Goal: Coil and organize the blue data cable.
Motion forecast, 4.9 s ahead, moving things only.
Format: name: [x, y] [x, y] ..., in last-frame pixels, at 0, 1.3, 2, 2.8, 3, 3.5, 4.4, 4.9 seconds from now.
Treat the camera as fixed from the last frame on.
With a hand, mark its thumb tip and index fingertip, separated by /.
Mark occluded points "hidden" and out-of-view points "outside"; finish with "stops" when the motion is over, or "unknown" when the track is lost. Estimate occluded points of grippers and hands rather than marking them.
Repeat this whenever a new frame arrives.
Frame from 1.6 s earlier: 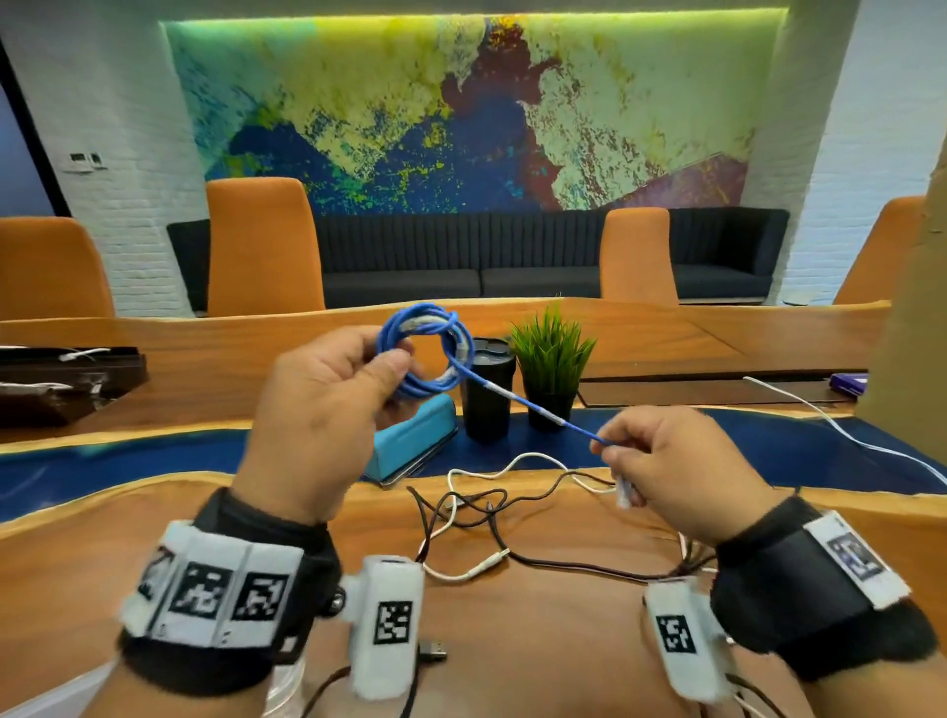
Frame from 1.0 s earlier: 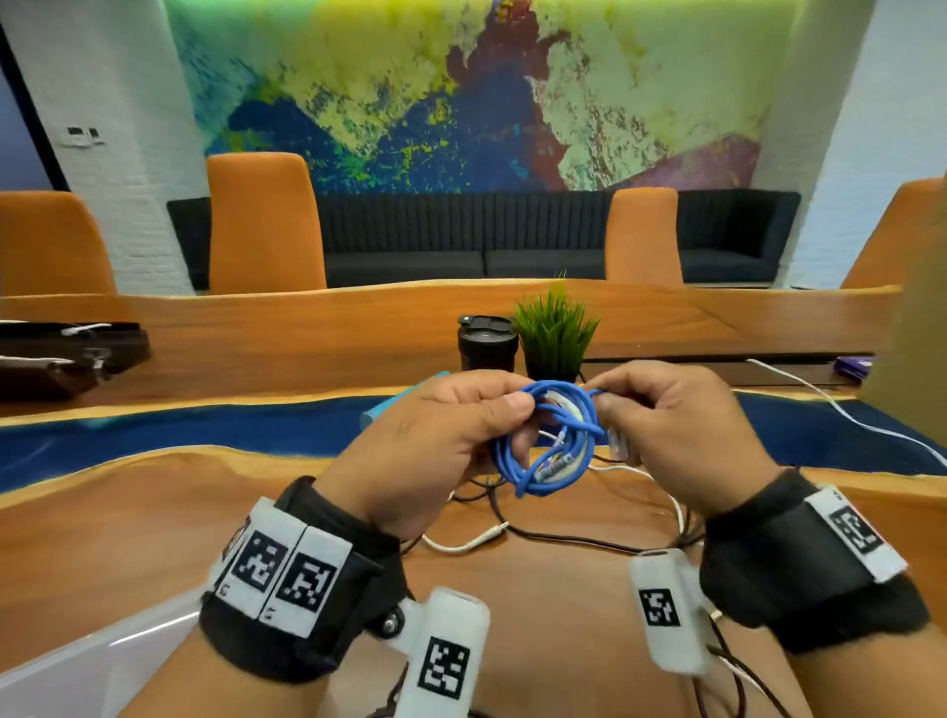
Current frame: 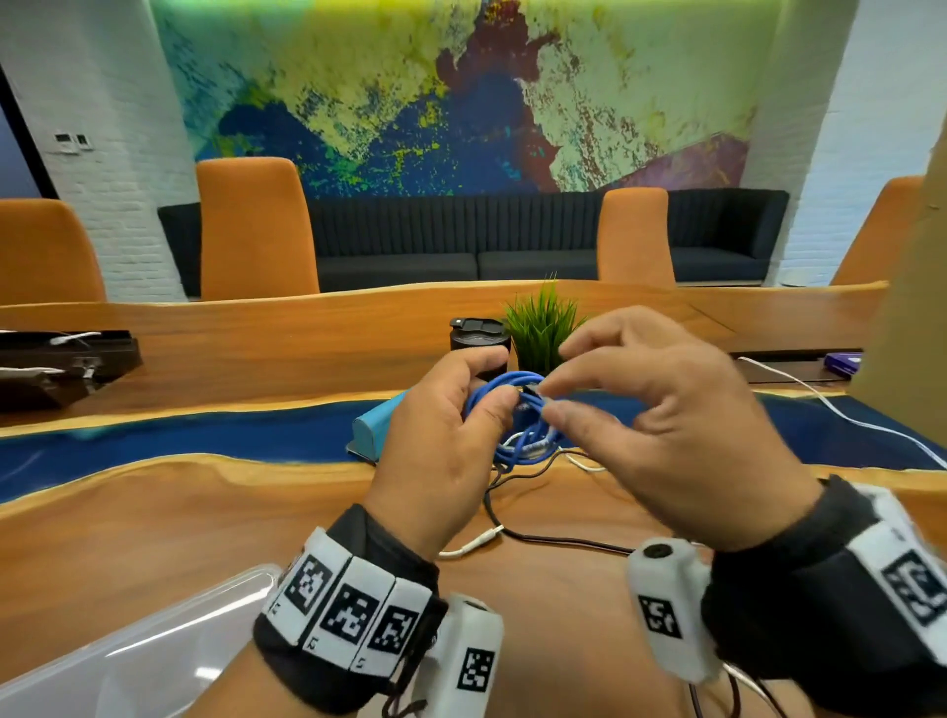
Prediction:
blue data cable: [516, 419] [547, 464] [535, 451] [556, 448] [545, 443] [545, 405] [530, 423] [520, 399]
left hand: [509, 387]/[513, 352] [542, 432]/[537, 416] [522, 395]/[536, 403] [543, 401]/[553, 407] [531, 398]/[538, 387] [527, 391]/[528, 371] [493, 388]/[518, 392] [484, 363]/[495, 347]
right hand: [547, 401]/[542, 385] [591, 354]/[601, 394] [566, 407]/[547, 423] [563, 381]/[536, 388] [544, 406]/[524, 419] [530, 439]/[517, 426] [578, 389]/[581, 380] [534, 421]/[552, 334]

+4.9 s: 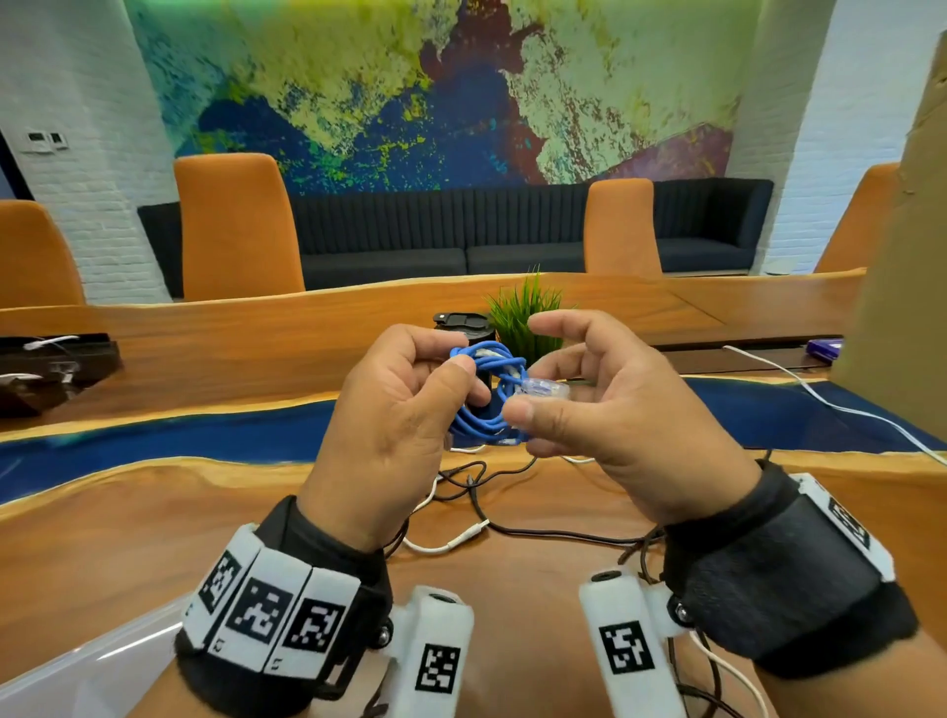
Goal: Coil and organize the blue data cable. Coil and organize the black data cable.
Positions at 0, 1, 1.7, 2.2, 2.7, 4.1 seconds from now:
blue data cable: [490, 394] [778, 560] [724, 621] stops
black USB cable: [562, 534] [562, 534] [562, 534] hidden hidden [446, 404]
left hand: [459, 358]/[470, 342] [520, 406]/[528, 390] [313, 313]/[340, 309] unknown
right hand: [509, 415]/[527, 326] [798, 547]/[772, 540] [501, 585]/[482, 590] unknown

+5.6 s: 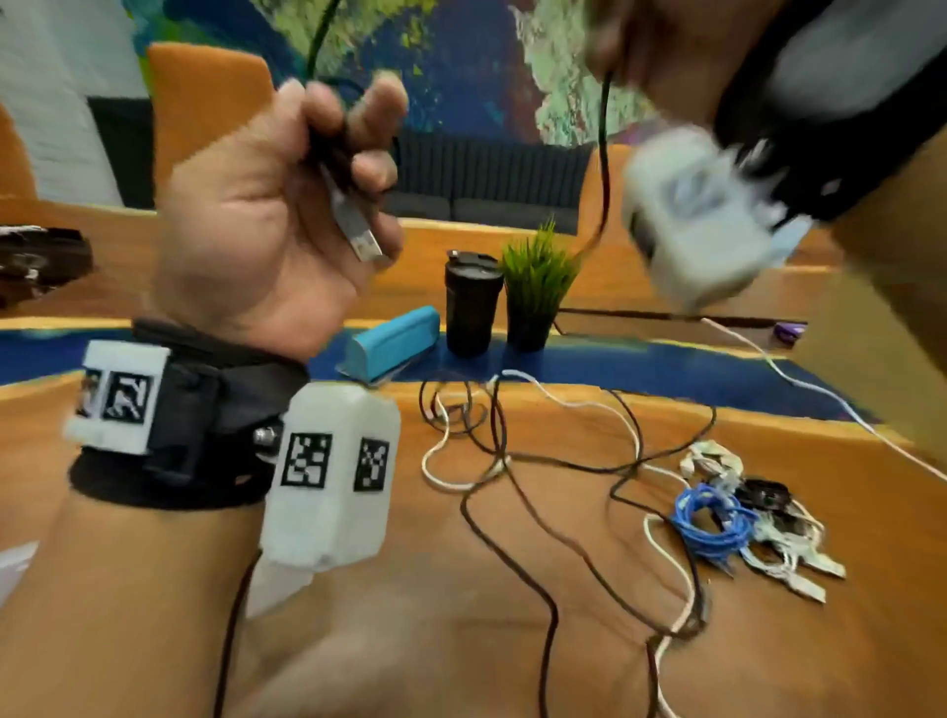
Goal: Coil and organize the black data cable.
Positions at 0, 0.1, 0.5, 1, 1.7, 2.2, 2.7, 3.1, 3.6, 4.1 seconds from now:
black USB cable: hidden [546, 200] [549, 325] [478, 224] [469, 219] [452, 230] [386, 214] [373, 225] [448, 222] [513, 278]

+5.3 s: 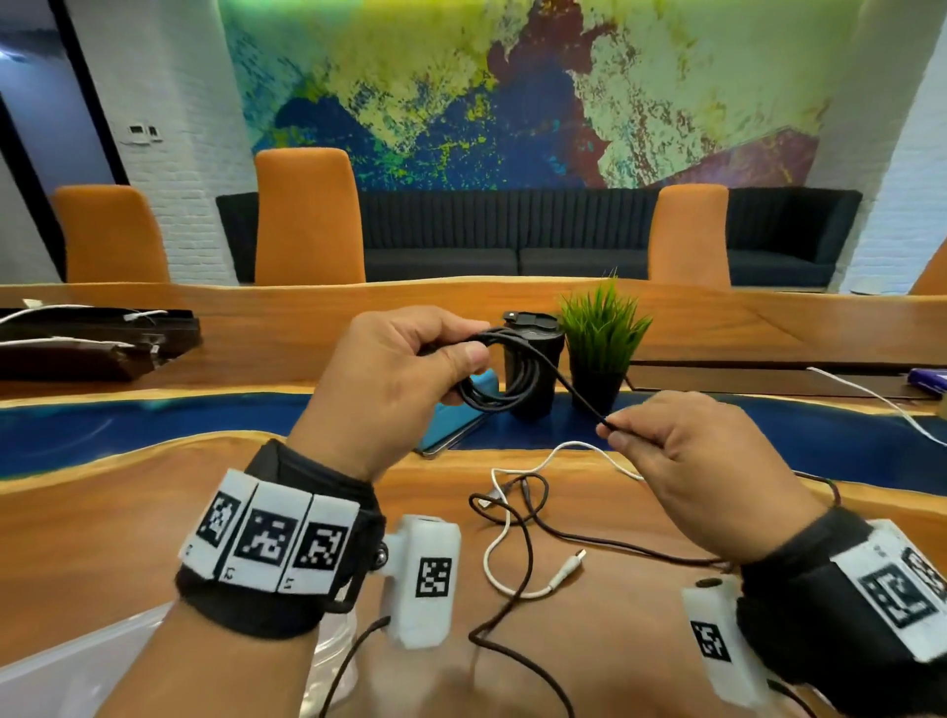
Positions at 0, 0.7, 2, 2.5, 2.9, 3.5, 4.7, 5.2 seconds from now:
black USB cable: [500, 370] [620, 412] [576, 331] [667, 345] [631, 309] [690, 395] [719, 392] [703, 390]
left hand: [479, 351]/[496, 332] [552, 375]/[574, 359] [523, 336]/[540, 324] [564, 348]/[579, 322] [544, 319]/[556, 302] [589, 374]/[609, 367] [592, 371]/[611, 362] [623, 368]/[614, 352]
right hand: [612, 431]/[592, 437] [651, 369]/[633, 362] [666, 364]/[645, 365] [637, 400]/[580, 384] [559, 474]/[550, 426] [631, 409]/[609, 396] [669, 417]/[608, 395] [633, 419]/[615, 407]

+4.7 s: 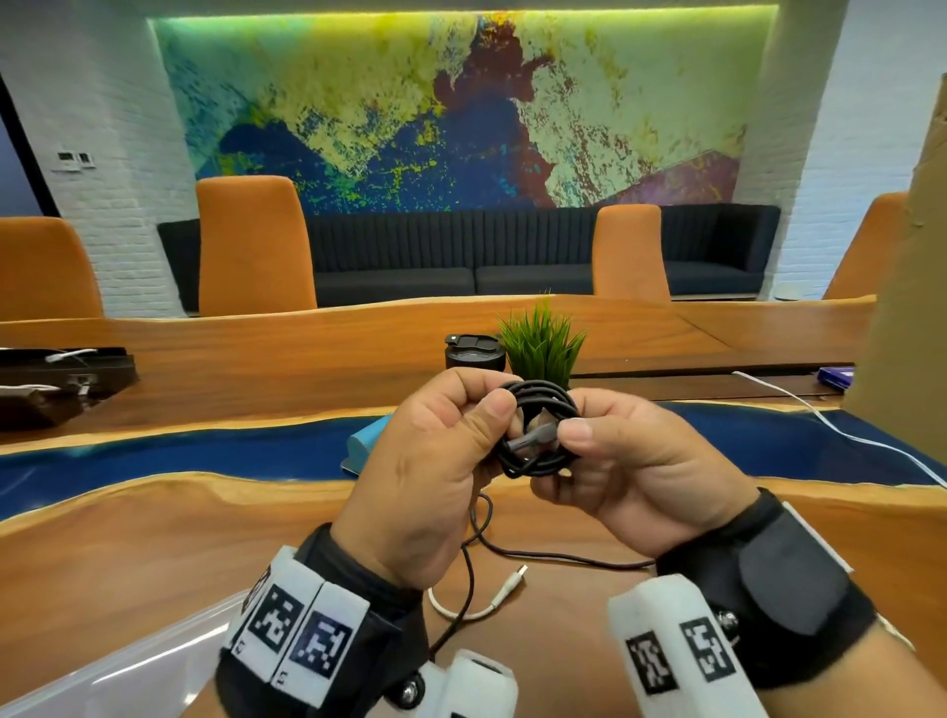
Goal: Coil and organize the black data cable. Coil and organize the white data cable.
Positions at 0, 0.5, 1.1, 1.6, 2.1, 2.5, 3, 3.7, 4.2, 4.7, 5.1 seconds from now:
black USB cable: [534, 428] [521, 427] [496, 427] [484, 431] [539, 438] [818, 452] [822, 667] [781, 659] [737, 652] stops
white data cable: [466, 607] [466, 607] [466, 607] [466, 607] [466, 607] [466, 607] [466, 607] [456, 527] [359, 481] [232, 452] [156, 366]
left hand: [499, 397]/[520, 387] [524, 394]/[521, 378] [494, 420]/[502, 381] [474, 383]/[488, 385] [499, 397]/[498, 388] [513, 406]/[495, 384] [443, 383]/[443, 385] [418, 368]/[425, 374] [477, 372]/[484, 420] [435, 351]/[480, 372] [294, 285]/[360, 277]
right hand: [560, 438]/[519, 418] [535, 440]/[525, 429] [537, 425]/[516, 423] [527, 431]/[500, 423] [566, 394]/[557, 400] [806, 382]/[797, 377] [849, 587]/[849, 595] [504, 591]/[512, 588] [480, 402]/[487, 414] [454, 367]/[443, 296] [395, 391]/[394, 413]

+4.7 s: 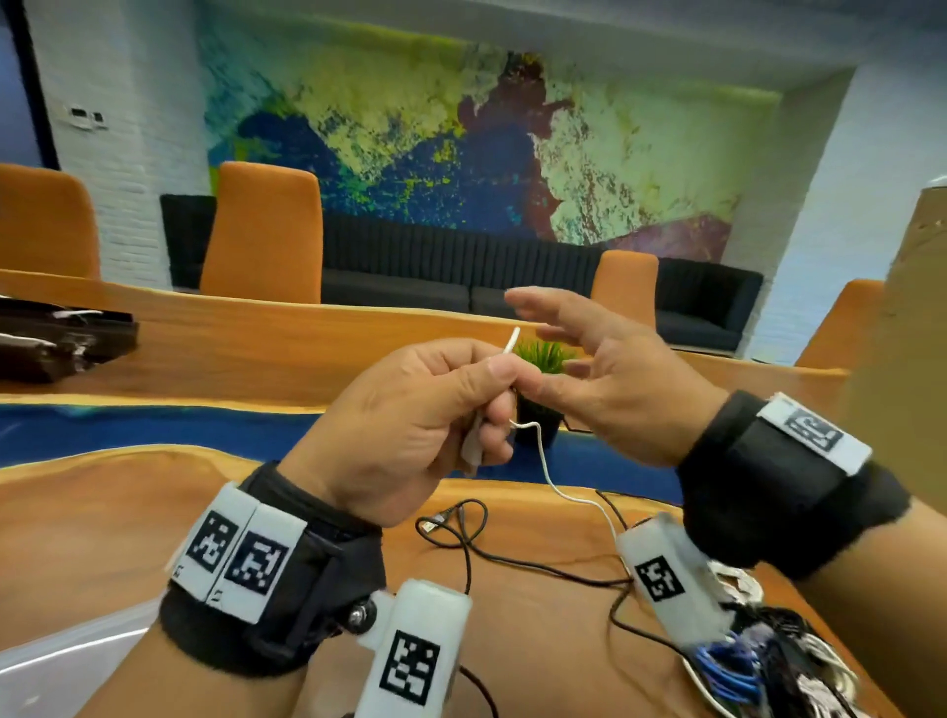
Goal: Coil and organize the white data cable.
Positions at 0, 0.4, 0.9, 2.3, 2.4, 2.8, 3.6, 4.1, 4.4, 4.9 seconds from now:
white data cable: [503, 407] [428, 357] [420, 302] [395, 328] [391, 348] [411, 351] [439, 356] [383, 311] [334, 317] [352, 300]
left hand: [508, 362]/[538, 385] [399, 289]/[450, 290] [453, 309]/[468, 327] [385, 291]/[407, 308] [397, 305]/[426, 333] [418, 326]/[455, 361] [439, 336]/[489, 364] [356, 280]/[371, 306] [324, 291]/[320, 311] [326, 273]/[354, 288]
right hand: [510, 378]/[503, 316] [453, 392]/[444, 411] [448, 371]/[472, 390] [427, 377]/[439, 403] [427, 407]/[448, 423] [442, 287]/[454, 287] [476, 280]/[477, 289] [493, 338]/[486, 367] [522, 392]/[497, 402] [537, 369]/[525, 387]

